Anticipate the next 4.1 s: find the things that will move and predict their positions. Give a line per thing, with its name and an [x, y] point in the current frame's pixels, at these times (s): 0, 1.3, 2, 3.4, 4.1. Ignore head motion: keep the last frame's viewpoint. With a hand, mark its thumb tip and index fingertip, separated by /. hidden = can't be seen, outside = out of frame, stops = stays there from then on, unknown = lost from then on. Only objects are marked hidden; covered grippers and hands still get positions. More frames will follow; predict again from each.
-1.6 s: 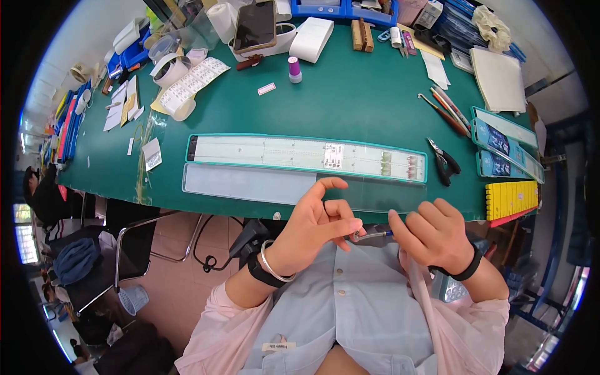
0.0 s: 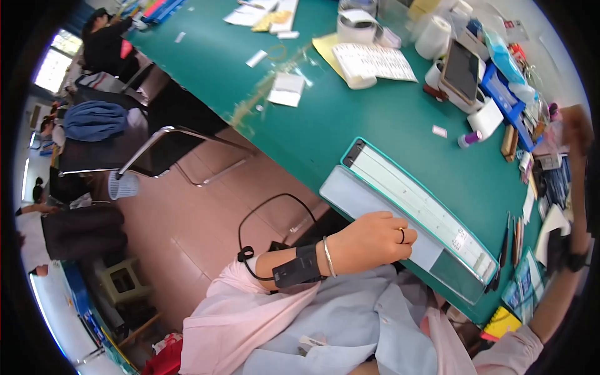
left hand: [396, 254]/[401, 255] [404, 265]/[402, 259] [404, 266]/[402, 259] [397, 267]/[400, 258] [421, 204]/[425, 201]
right hand: [559, 118]/[559, 119] [389, 159]/[390, 154] [391, 164]/[383, 155] [429, 202]/[425, 190] [453, 226]/[458, 216]

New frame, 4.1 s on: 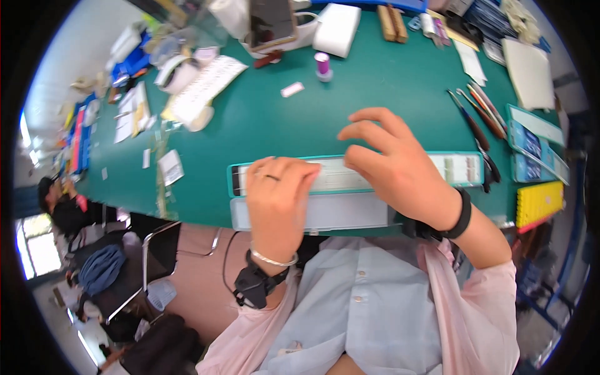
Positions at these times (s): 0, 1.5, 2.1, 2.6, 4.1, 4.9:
black-handled nippers: [488, 167] [488, 167] [488, 167] [488, 167] [471, 152] [456, 159]
thin fishing line with hooks: hidden hidden [413, 114] [413, 133] hidden [420, 142]
left hand: [315, 174]/[314, 170] [418, 153]/[416, 149] [409, 115]/[400, 111] [406, 144]/[403, 141] [422, 151]/[423, 140] [413, 154]/[412, 152]
right hand: [366, 169]/[358, 157] [465, 210]/[482, 176] [488, 189]/[500, 157] [482, 187]/[500, 151] [467, 148]/[478, 142] [452, 169]/[466, 150]

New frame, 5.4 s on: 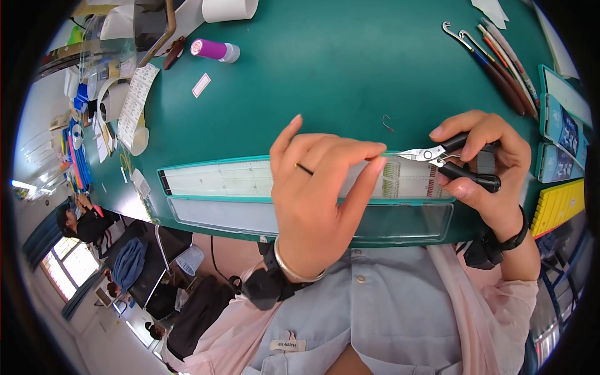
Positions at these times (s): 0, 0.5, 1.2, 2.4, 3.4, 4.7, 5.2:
black-handled nippers: [450, 159] [454, 177] [455, 180] [452, 179] [454, 179] [491, 166] [494, 185]
thin fishing line with hooks: [388, 129] [388, 132] [389, 133] [388, 133] [389, 132] [396, 175] [439, 176]
left hand: [375, 167]/[372, 153] [380, 245]/[378, 177] [384, 246]/[378, 173] [383, 242]/[373, 169] [388, 243]/[377, 170] [370, 177]/[378, 172] [416, 173]/[421, 166]
right hand: [441, 190]/[469, 156] [442, 201]/[467, 177] [445, 198]/[469, 183] [442, 197]/[466, 181] [449, 193]/[472, 181] [494, 184]/[515, 165] [507, 196]/[520, 178]

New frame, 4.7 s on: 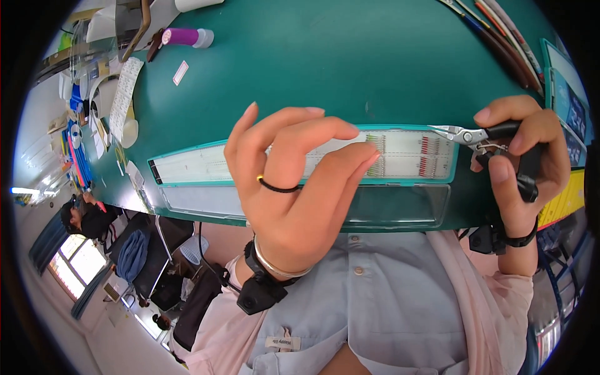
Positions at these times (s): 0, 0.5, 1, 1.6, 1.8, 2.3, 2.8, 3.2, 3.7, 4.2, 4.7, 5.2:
black-handled nippers: [489, 143] [496, 165] [487, 161] [484, 150] [482, 150] [489, 154] [487, 155] [488, 155] [488, 156] [491, 157] [487, 158] [518, 140]
thin fishing line with hooks: [380, 152] [428, 153] [426, 153] [427, 143] [426, 143] [430, 145] [428, 145] [426, 145] [429, 146] [430, 145] hidden hidden
left hand: [352, 155]/[358, 148] [402, 149]/[406, 141] [408, 178]/[402, 134] [385, 227]/[416, 147] [392, 228]/[410, 149] [393, 225]/[411, 149] [394, 224]/[413, 151] [397, 223]/[406, 145] [395, 224]/[412, 150] unknown
right hand: [491, 161]/[516, 141] [507, 177]/[522, 158] [503, 183]/[511, 153] [486, 172]/[509, 157] [481, 172]/[505, 156] [489, 175]/[510, 162] [486, 171]/[507, 164] [485, 174]/[510, 162] [488, 175]/[511, 169] [494, 171]/[514, 167] [487, 172]/[509, 166] [520, 138]/[524, 130]

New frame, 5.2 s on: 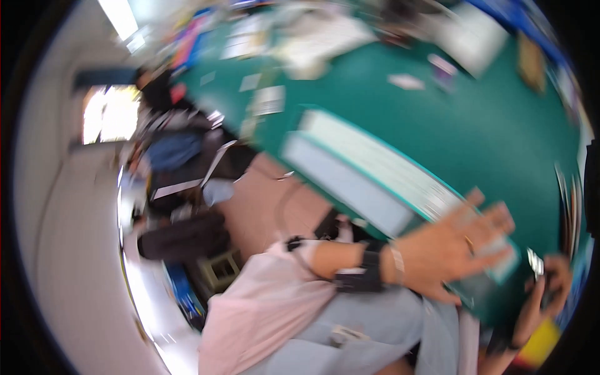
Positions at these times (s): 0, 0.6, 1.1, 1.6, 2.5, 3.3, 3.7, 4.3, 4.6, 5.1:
left hand: [451, 301]/[508, 252] [463, 245]/[479, 186] [472, 225]/[477, 168] [474, 227]/[479, 196] [472, 215]/[480, 184] [470, 233]/[471, 204] [477, 227]/[481, 192] [473, 240]/[481, 204] [468, 241]/[477, 200] [471, 242]/[473, 210]
right hand: [543, 276]/[548, 273] [556, 251]/[561, 248] [550, 240]/[564, 239] [571, 216]/[583, 217] unknown

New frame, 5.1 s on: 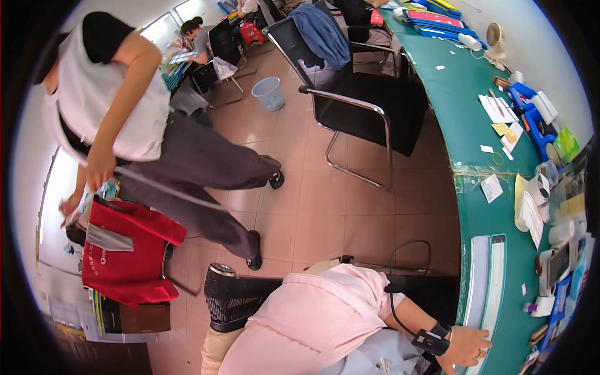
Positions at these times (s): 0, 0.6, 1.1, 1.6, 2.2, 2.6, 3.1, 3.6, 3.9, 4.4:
left hand: [460, 374]/[474, 359] [460, 374]/[474, 359] [461, 371]/[474, 358] [452, 362]/[475, 353] [457, 353]/[476, 350] [459, 351]/[477, 349] outside/[479, 374] outside outside [485, 371]/[476, 373]
right hand: [523, 326]/[526, 324] [523, 314]/[525, 311] [523, 297]/[525, 294] unknown

